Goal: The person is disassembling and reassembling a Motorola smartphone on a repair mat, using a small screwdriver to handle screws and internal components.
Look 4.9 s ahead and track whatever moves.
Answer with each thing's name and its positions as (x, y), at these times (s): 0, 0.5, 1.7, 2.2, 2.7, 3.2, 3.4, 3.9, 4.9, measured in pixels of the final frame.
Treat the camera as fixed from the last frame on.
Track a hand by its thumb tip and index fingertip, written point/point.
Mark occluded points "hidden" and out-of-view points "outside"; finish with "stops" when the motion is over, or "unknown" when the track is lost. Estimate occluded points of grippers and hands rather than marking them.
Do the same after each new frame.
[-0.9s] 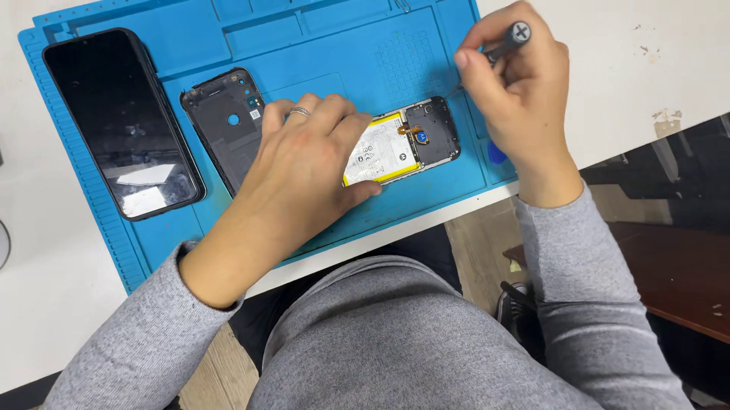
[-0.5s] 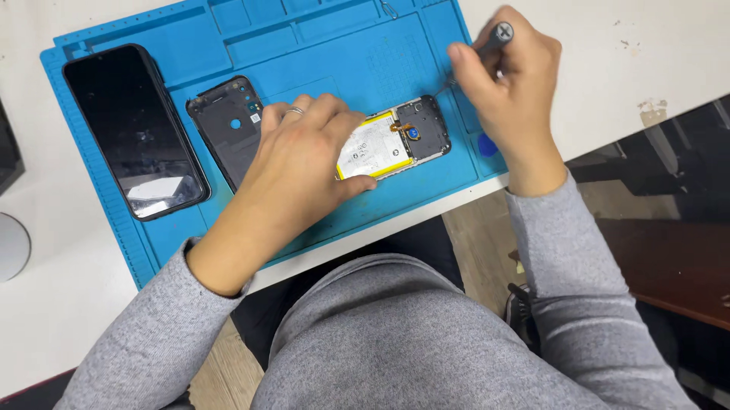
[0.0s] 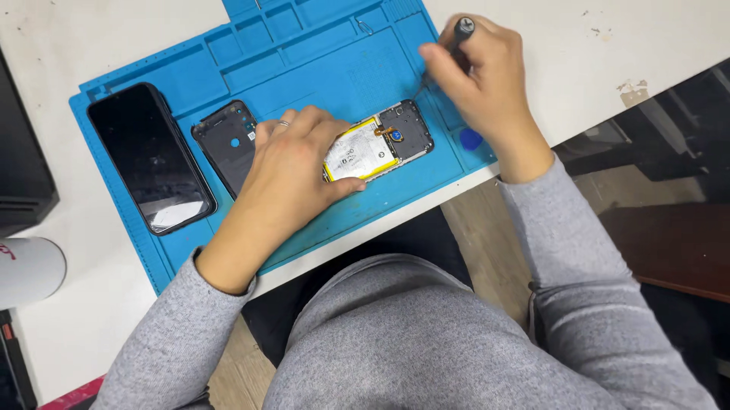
small dark-handled precision screwdriver: (447, 55) (426, 65) (431, 62) (446, 68) (436, 68) (437, 59) (441, 57) (427, 58) (444, 56)
left hand: (362, 192)/(354, 130) (362, 192)/(354, 130) (415, 76)/(406, 73) (357, 183)/(349, 122) (353, 199)/(366, 160) stops
right hand: (428, 44)/(441, 73) (420, 58)/(415, 72) (402, 58)/(441, 77) (429, 57)/(434, 62) (413, 56)/(448, 68) (424, 60)/(424, 71) (414, 51)/(435, 66) (415, 60)/(435, 80) (445, 39)/(433, 57)

